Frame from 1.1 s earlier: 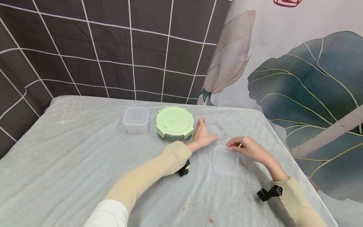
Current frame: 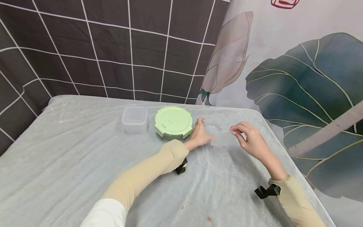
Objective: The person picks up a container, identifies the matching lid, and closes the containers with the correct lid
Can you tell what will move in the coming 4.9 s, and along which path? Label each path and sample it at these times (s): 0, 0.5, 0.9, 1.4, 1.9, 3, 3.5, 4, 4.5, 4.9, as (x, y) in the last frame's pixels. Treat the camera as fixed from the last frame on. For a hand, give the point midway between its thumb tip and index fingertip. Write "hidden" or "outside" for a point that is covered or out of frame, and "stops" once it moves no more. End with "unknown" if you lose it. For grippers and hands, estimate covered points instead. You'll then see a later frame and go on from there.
clear square plastic lid: (223, 139) (224, 126) (221, 118) (215, 116) (213, 119) (214, 122) stops
right hand: (235, 132) (241, 123) (237, 116) (231, 114) (226, 119) (226, 128) (222, 121) (212, 117) (212, 119) (211, 119)

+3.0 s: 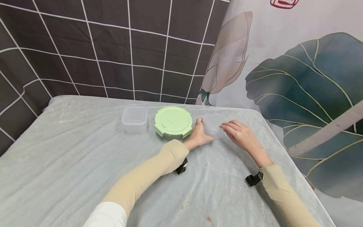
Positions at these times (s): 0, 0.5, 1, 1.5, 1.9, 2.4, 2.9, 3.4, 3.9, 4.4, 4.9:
right hand: (225, 128) (221, 121) (212, 117) (212, 118) (210, 119) (210, 119) (213, 121) stops

